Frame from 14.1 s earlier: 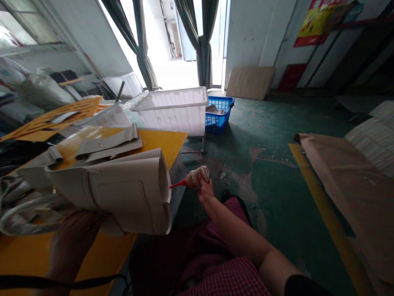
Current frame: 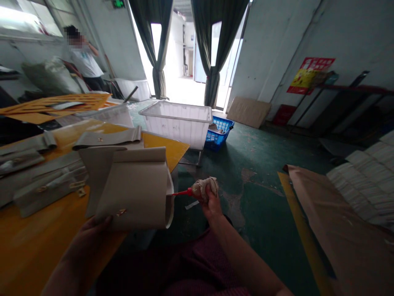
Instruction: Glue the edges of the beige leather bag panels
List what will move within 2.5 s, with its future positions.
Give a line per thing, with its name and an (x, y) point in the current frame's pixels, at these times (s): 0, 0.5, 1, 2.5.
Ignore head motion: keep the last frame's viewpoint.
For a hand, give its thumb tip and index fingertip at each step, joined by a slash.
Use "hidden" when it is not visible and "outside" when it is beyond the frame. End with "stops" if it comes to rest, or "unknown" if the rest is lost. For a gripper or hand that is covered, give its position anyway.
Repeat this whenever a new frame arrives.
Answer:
cloth-wrapped glue bottle with red nozzle: (203, 188) (203, 189) (201, 191) (209, 201)
right hand: (206, 184)/(207, 184) (206, 186)/(209, 184) (205, 189)/(209, 186) (211, 194)/(208, 197)

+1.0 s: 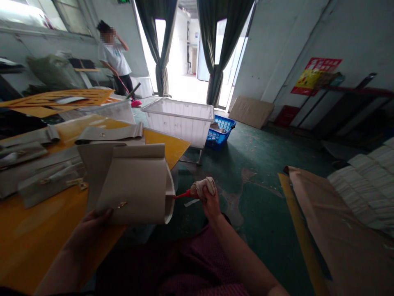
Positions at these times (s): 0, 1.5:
cloth-wrapped glue bottle with red nozzle: (201, 188) (208, 199)
left hand: (116, 211)/(112, 205) (118, 204)/(116, 198)
right hand: (204, 187)/(209, 184) (210, 192)/(208, 195)

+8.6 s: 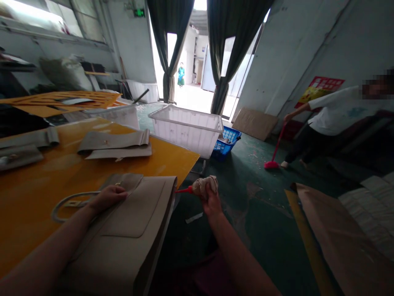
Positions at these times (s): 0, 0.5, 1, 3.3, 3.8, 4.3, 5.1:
cloth-wrapped glue bottle with red nozzle: (203, 186) (201, 190) (200, 206) (214, 215) (212, 211) (212, 225) (215, 229)
beige leather bag with loop handle: (129, 226) (126, 230) (125, 228) hidden (143, 213) (144, 212) hidden
right hand: (207, 183)/(208, 181) (204, 186)/(207, 184) (203, 202)/(205, 198) (218, 207)/(219, 208) (216, 205)/(217, 204) (218, 219)/(218, 218) (219, 225)/(220, 221)

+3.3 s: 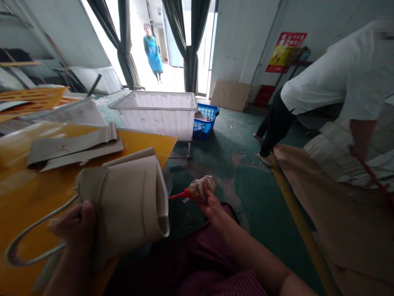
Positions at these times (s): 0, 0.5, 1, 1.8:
cloth-wrapped glue bottle with red nozzle: (199, 188) (196, 185) (196, 197) (198, 199)
right hand: (201, 181)/(202, 182) (197, 179)/(200, 179) (200, 191)/(202, 190) (201, 194)/(203, 192)

